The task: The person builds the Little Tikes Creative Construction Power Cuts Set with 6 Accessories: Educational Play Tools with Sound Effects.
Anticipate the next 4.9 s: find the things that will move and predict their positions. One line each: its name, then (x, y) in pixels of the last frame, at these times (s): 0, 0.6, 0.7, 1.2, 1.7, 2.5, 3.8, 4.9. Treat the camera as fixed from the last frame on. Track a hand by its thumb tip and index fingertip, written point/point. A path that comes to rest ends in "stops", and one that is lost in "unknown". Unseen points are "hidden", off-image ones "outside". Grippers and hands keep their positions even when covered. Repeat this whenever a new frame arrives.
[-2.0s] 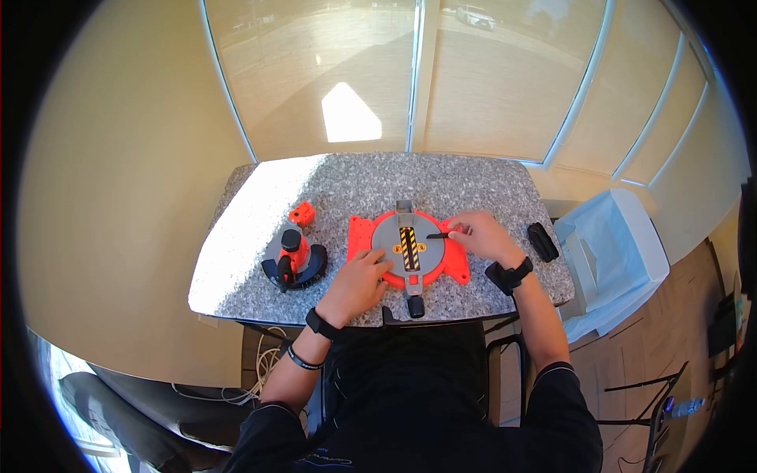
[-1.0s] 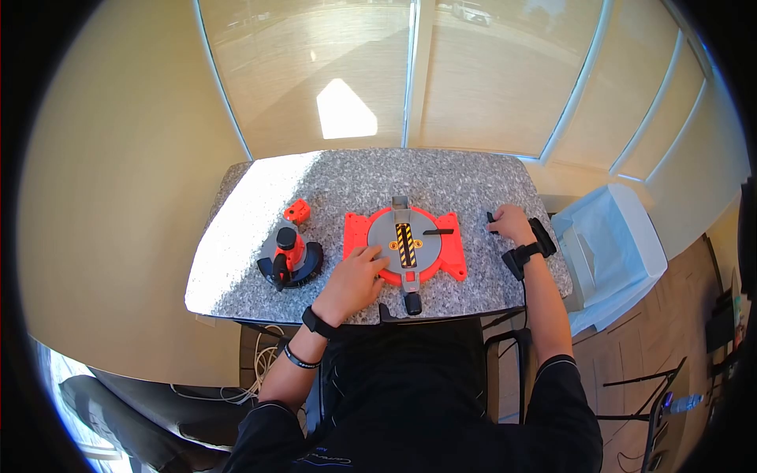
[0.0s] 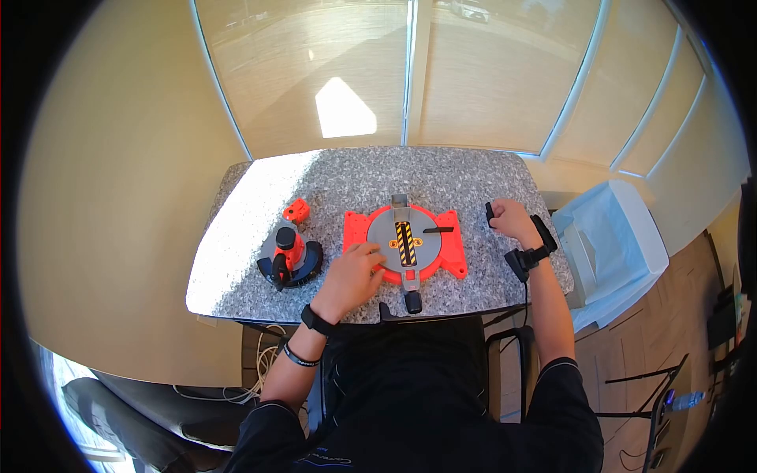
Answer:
black plastic fence piece: (490, 214) (455, 220) (445, 225) (411, 244) (375, 224) (370, 229) stops
left hand: (380, 270)/(382, 258) (385, 259)/(384, 248) (390, 257)/(390, 245) (404, 250)/(406, 239) (367, 223)/(370, 216) (360, 226)/(365, 222) (359, 227)/(361, 225) (350, 252)/(341, 221)
right hand: (491, 219)/(494, 213) (460, 221)/(460, 212) (450, 227)/(450, 218) (417, 249)/(417, 238) (432, 248)/(430, 234) (448, 252)/(443, 241) (445, 253)/(443, 244) (445, 258)/(442, 247)

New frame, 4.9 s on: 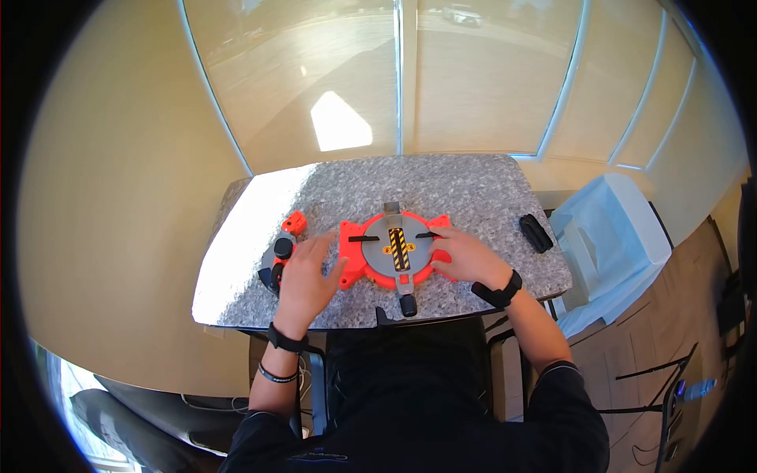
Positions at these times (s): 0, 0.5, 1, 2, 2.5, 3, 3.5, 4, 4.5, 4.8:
red and black toy saw head: (285, 253) (285, 253) (289, 259) (287, 255) (292, 251) (356, 250) (369, 243) (377, 234) (393, 181) (403, 173)
left hand: (342, 258)/(332, 229) (253, 256)/(248, 249) (262, 263)/(257, 263) (260, 256)/(255, 263) (264, 247)/(257, 248) (328, 245)/(316, 237) (343, 230)/(329, 224) (352, 214)/(338, 206) (350, 200)/(344, 167) (366, 225)/(358, 200)
right hand: (437, 261)/(434, 251) (436, 263)/(433, 252) (437, 263)/(434, 251) (436, 264)/(433, 250) (424, 241)/(418, 214) (400, 219)/(395, 186) (405, 208)/(405, 180) (402, 206)/(399, 178) (405, 192)/(398, 178) (404, 186)/(394, 173)

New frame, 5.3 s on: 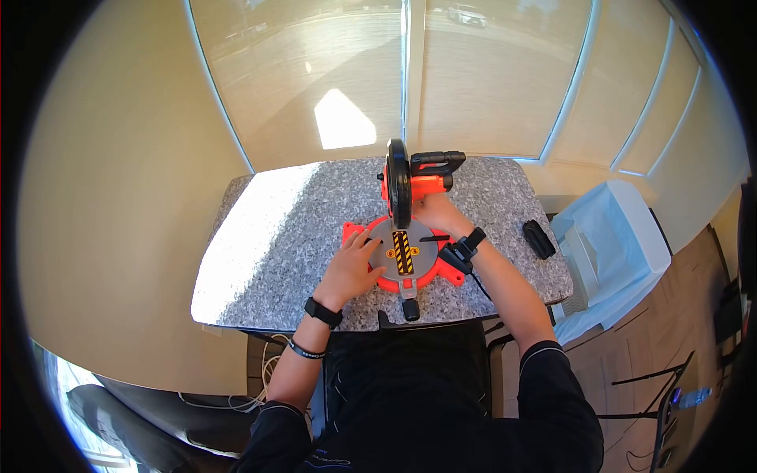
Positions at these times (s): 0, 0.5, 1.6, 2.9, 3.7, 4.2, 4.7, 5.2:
red and black toy saw head: (410, 182) (405, 195) (414, 197) (414, 207) (414, 211) (412, 214) (412, 228) (413, 238)
right hand: (413, 197)/(402, 193) (405, 202)/(396, 197) (404, 213)/(401, 209) (406, 217)/(400, 213) (453, 202)/(451, 183) (449, 217)/(444, 200) (450, 246)/(445, 231) (447, 270)/(443, 259)

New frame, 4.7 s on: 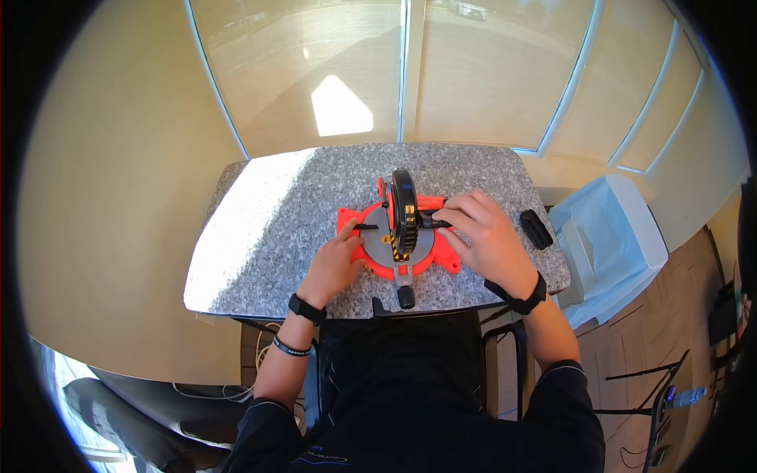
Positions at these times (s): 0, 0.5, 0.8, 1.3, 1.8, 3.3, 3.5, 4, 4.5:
red and black toy saw head: (408, 212) (409, 222) (409, 226) (408, 228) (409, 224) (407, 195) (408, 194) (407, 196) (409, 201)
right hand: (448, 231)/(442, 215) (444, 256)/(440, 244) (441, 262)/(438, 252) (440, 265)/(437, 255) (442, 260)/(439, 248) (443, 191)/(441, 177) (443, 190)/(441, 177) (443, 193)/(441, 180) (444, 207)/(444, 193)

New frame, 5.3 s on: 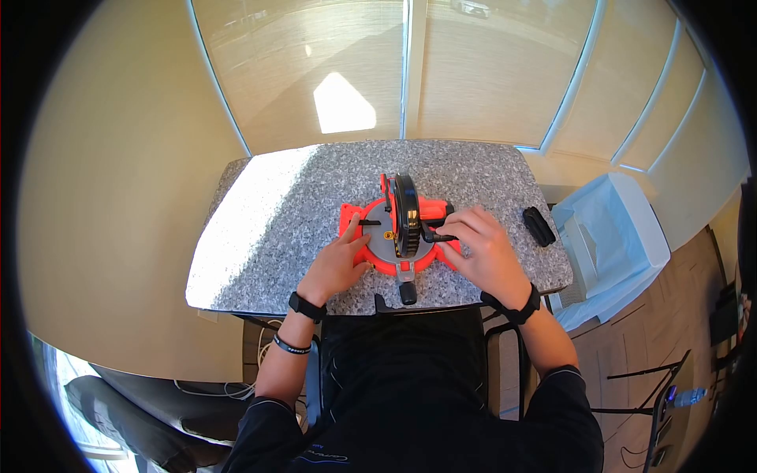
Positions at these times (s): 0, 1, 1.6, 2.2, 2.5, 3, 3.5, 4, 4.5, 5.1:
red and black toy saw head: (410, 215) (411, 223) (410, 222) (411, 207) (411, 196) stops
right hand: (446, 242)/(446, 231) (441, 260)/(444, 252) (442, 259)/(444, 249) (451, 245)/(446, 229) (455, 244)/(450, 231) (465, 234)/(466, 225) (502, 227)/(506, 215) (525, 235)/(532, 220) (536, 239)/(540, 229) (542, 241)/(539, 234)

